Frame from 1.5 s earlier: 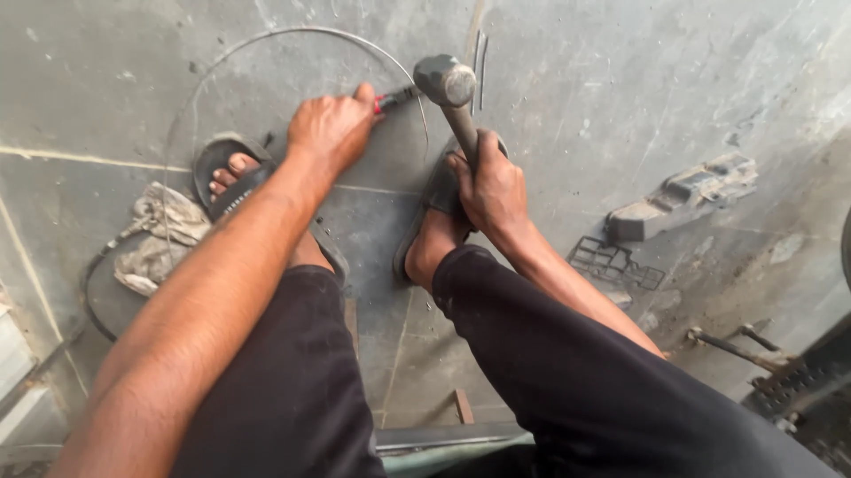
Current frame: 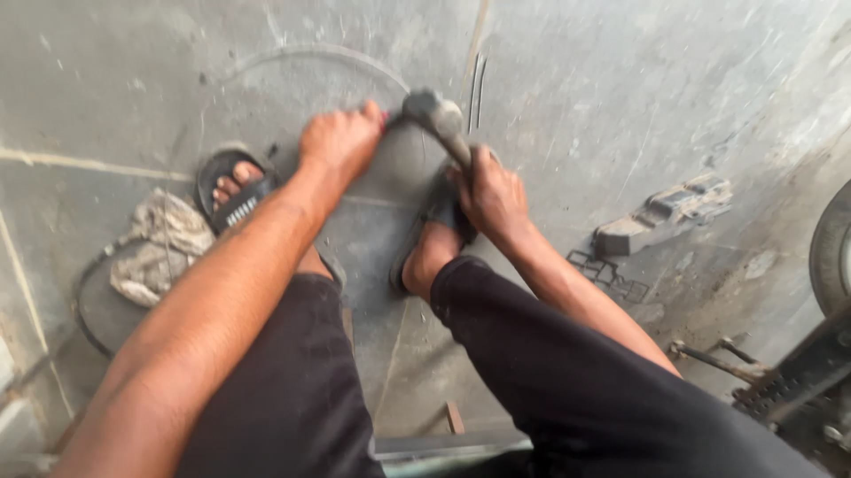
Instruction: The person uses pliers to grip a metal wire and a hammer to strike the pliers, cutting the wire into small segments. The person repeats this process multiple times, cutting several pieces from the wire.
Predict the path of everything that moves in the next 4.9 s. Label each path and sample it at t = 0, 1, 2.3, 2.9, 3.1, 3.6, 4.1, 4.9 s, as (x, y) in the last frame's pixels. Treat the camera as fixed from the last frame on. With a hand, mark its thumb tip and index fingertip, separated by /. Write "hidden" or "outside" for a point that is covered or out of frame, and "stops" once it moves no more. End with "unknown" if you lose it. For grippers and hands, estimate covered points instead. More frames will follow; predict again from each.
red-handled pliers: (391, 123) (444, 104) (438, 141) (377, 165) (381, 166) (376, 166) (411, 139) (422, 144)
wooden-handled hammer: (447, 133) (577, 153) stops
long metal wire: (266, 56) (312, 111) (287, 167) (285, 159) (282, 161) (283, 159) (292, 129) (218, 214)
left hand: (378, 124)/(360, 119) (445, 152)/(435, 138) (483, 154)/(484, 170) (396, 192)/(395, 181) (394, 197)/(395, 186) (391, 198)/(394, 189) (427, 161)/(415, 145) (375, 125)/(375, 127)
right hand: (460, 164)/(481, 148) (424, 191)/(439, 132) (436, 190)/(424, 206) (464, 156)/(454, 142) (438, 155)/(433, 145) (454, 131)/(454, 121) (404, 213)/(404, 162) (426, 219)/(397, 169)

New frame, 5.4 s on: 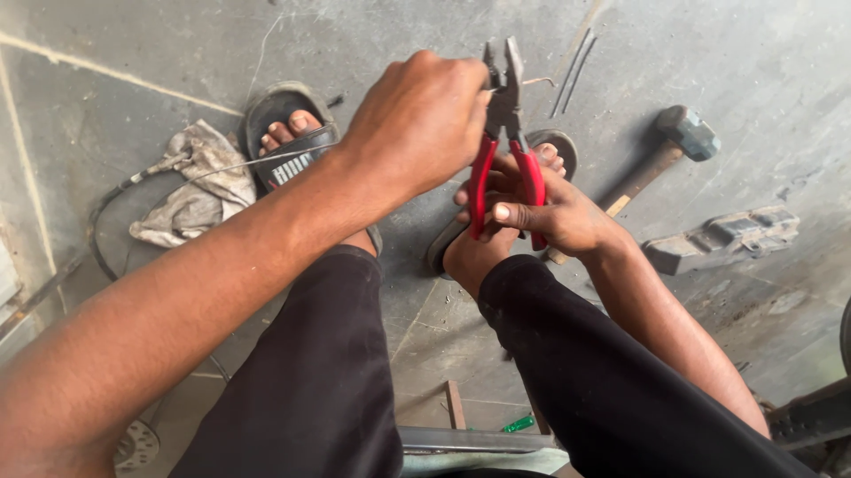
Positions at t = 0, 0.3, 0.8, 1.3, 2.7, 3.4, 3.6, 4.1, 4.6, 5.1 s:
red-handled pliers: (505, 130) (512, 128) (518, 154) (540, 157) (453, 96) (461, 94) (470, 95) (485, 93) (480, 183) (479, 193)
long metal wire: (266, 159) (276, 159) (279, 304) (266, 321) (283, 17) outside outside (280, 66) (209, 165) (267, 160)
left hand: (486, 96)/(467, 107) (488, 95)/(478, 97) (577, 211)/(578, 224) (621, 220)/(597, 250) (449, 175)/(444, 169) (439, 182)/(431, 172) (440, 190)/(445, 172) (518, 170)/(491, 114) (497, 130)/(498, 144) (482, 127)/(495, 143)
right hand: (494, 214)/(471, 157) (497, 210)/(480, 167) (575, 254)/(478, 225) (553, 246)/(502, 310) (580, 76)/(589, 74) (547, 104)/(540, 101) (563, 75)/(566, 72) (457, 184)/(469, 134) (485, 209)/(516, 186) (532, 212)/(522, 165)

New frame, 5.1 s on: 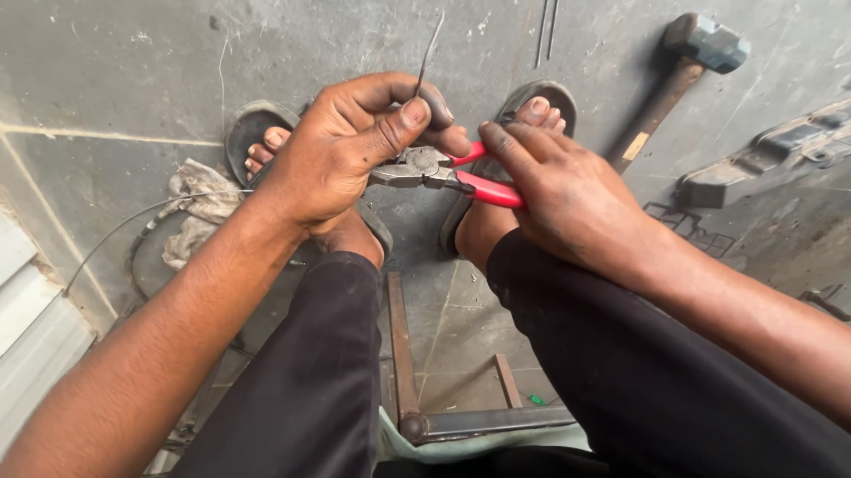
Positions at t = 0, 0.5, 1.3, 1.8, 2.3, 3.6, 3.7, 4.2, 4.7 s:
red-handled pliers: (449, 174) (458, 177) (462, 177) (481, 36) (499, 105) (446, 28) (434, 20) (449, 13) (447, 22)
wooden-handled hammer: (678, 80) (678, 80) (678, 80) (678, 80) (678, 80) (678, 80) (678, 80) (679, 73) (530, 13)
long metal wire: (199, 195) (208, 194) (168, 227) (246, 42) (285, 269) outside outside outside outside
left hand: (417, 107)/(443, 120) (426, 118)/(452, 136) (428, 112)/(454, 107) (469, 181)/(456, 88) (581, 178)/(569, 195) (404, 93)/(390, 93) (388, 90)/(381, 87) (392, 81)/(388, 70) (381, 60)/(384, 55)
right hand: (513, 183)/(490, 133) (509, 190)/(496, 135) (485, 214)/(504, 156) (444, 111)/(454, 129) (511, 249)/(462, 211) (565, 86)/(583, 63) (628, 76)/(679, 64) (622, 109)/(634, 103) (515, 62)/(546, 40)

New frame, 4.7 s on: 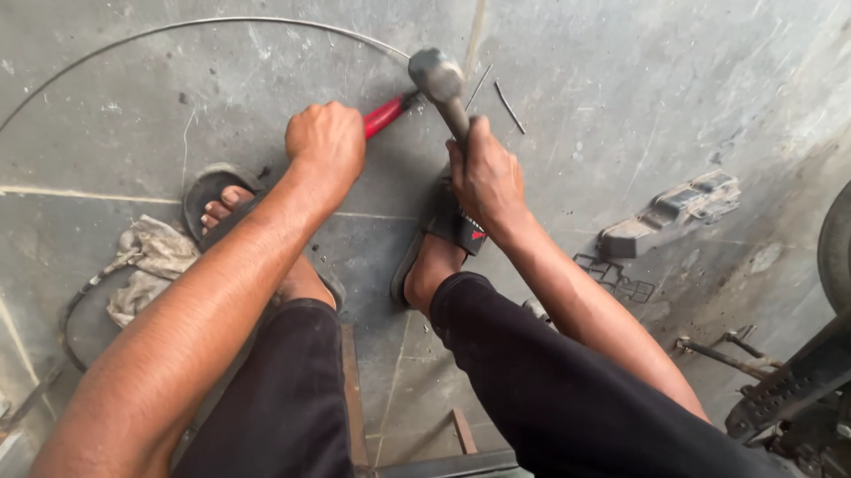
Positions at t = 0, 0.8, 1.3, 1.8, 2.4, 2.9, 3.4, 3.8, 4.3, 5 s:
red-handled pliers: (396, 108) (407, 121) (405, 110) (406, 102) (414, 104) (416, 87) (417, 109) stops
wooden-handled hammer: (451, 106) (475, 99) (483, 106) (457, 101) (468, 106) (464, 87) (475, 114) (516, 103) (526, 88) (569, 103)
long metal wire: (199, 21) (217, 13) (288, 19) (248, 5) (213, 10) outside (238, 10) (311, 21) (325, 25) (340, 33)
left hand: (341, 135)/(344, 132) (357, 138)/(360, 141) (362, 150)/(363, 143) (363, 137)/(362, 140) (406, 122)/(385, 115) (398, 125)/(382, 115) (398, 127)/(381, 120) (406, 131)/(382, 125) stops
right hand: (451, 139)/(473, 123) (473, 136)/(493, 126) (486, 150)/(505, 134) (461, 149)/(479, 136) (473, 141)/(492, 125) (469, 146)/(489, 134) (471, 148)/(492, 134) (498, 139)/(520, 123) (508, 133)/(532, 116) (530, 139)/(548, 129)

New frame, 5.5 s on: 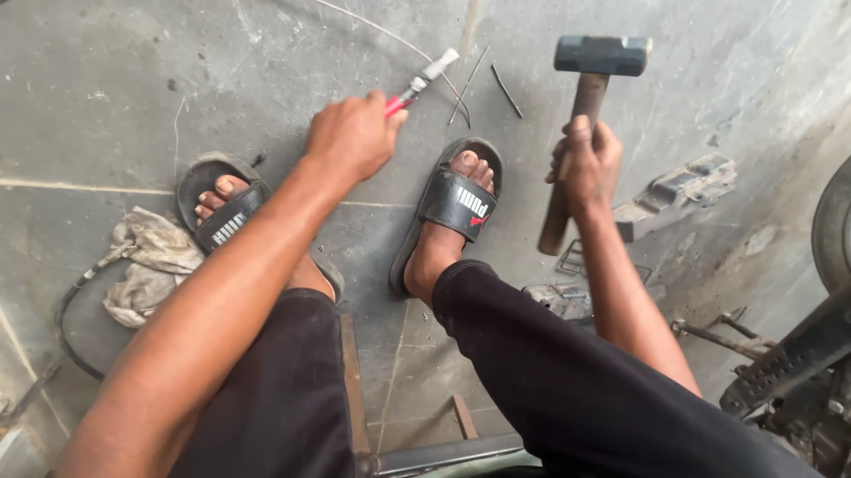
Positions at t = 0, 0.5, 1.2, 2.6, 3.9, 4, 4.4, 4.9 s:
red-handled pliers: (410, 93) (373, 135) (365, 195) (404, 317) hidden hidden hidden hidden
wooden-handled hammer: (589, 100) (756, 389) stops
long metal wire: (339, 9) (281, 30) (197, 50) outside hidden hidden hidden hidden
left hand: (397, 122)/(371, 120) (369, 149)/(349, 171) (387, 126)/(381, 86) outside unknown
right hand: (571, 126)/(565, 139) (445, 133)/(452, 111) (468, 94)/(459, 91) (426, 364)/(399, 316) outside outside outside outside

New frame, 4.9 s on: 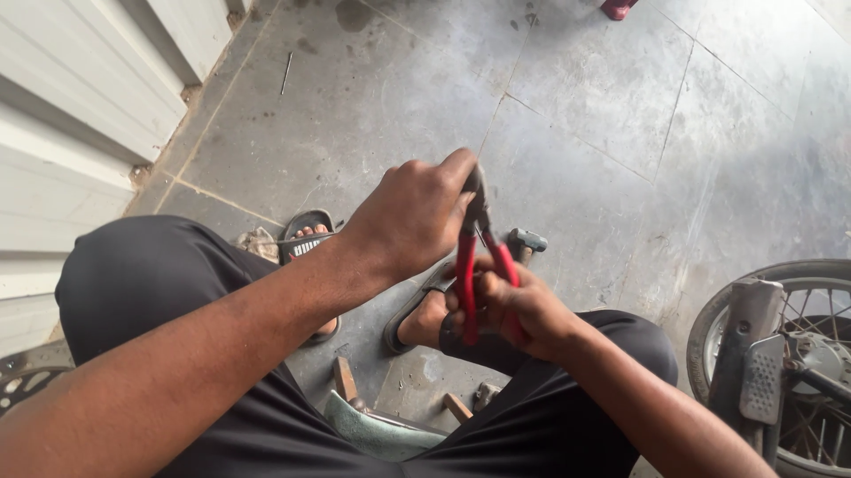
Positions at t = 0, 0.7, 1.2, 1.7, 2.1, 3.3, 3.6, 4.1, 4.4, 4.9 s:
red-handled pliers: (479, 234) (481, 226) (465, 264) (496, 235) (479, 226) (465, 246) (473, 246) (478, 246) (484, 246) (483, 235)
long metal wire: (415, 224) (335, 275) (299, 318) (331, 216) (389, 146) (422, 166) (420, 174) (430, 168) (429, 167) (429, 158)
left hand: (472, 200)/(464, 192) (517, 256)/(528, 258) (510, 295)/(504, 313) (508, 260)/(499, 264) (474, 245)/(485, 241) (458, 263)/(475, 245) (465, 265)/(482, 243) (471, 265)/(487, 245) (478, 266)/(490, 246) (484, 247)/(485, 243)
right hand: (493, 280)/(456, 260) (556, 273)/(442, 257) (478, 348)/(441, 384) (458, 299)/(452, 284) (482, 265)/(492, 257) (555, 220)/(555, 234) (553, 218)/(548, 232) (559, 219)/(560, 234) (555, 218)/(558, 234) (540, 229)/(556, 208)

